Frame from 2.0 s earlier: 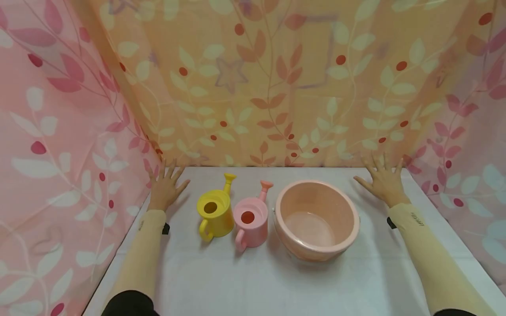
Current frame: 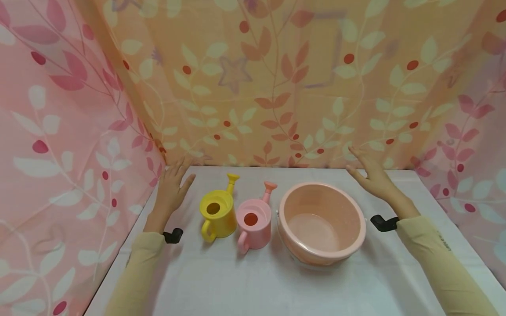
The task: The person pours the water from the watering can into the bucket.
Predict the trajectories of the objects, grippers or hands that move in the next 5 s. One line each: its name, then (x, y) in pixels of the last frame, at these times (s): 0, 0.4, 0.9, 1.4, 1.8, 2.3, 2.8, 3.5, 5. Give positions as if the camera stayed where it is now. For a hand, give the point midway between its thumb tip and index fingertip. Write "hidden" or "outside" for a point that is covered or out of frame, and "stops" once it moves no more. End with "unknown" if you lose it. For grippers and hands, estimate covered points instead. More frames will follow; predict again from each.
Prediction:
left hand: (190, 168) (192, 172) (202, 182) (212, 193) (221, 203) (229, 212) (235, 219) (239, 230) (246, 236)
right hand: (348, 158) (340, 158) (336, 167) (334, 177) (327, 187) stops

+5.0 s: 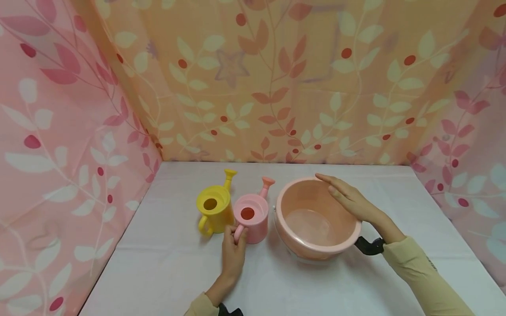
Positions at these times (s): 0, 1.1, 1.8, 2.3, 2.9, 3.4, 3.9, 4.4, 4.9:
pink watering can: (251, 219) (246, 215) (240, 211) (241, 212) (246, 215) (247, 212) (247, 210) stops
left hand: (243, 232) (229, 225) (216, 218) (214, 218) (220, 216) (221, 210) (221, 206) (221, 203) (223, 199)

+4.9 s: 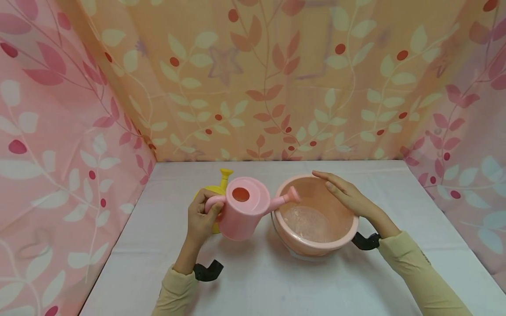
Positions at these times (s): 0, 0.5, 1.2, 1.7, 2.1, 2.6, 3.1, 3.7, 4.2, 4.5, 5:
left hand: (220, 200) (219, 198) (221, 195) (222, 193) (222, 193) (222, 193) stops

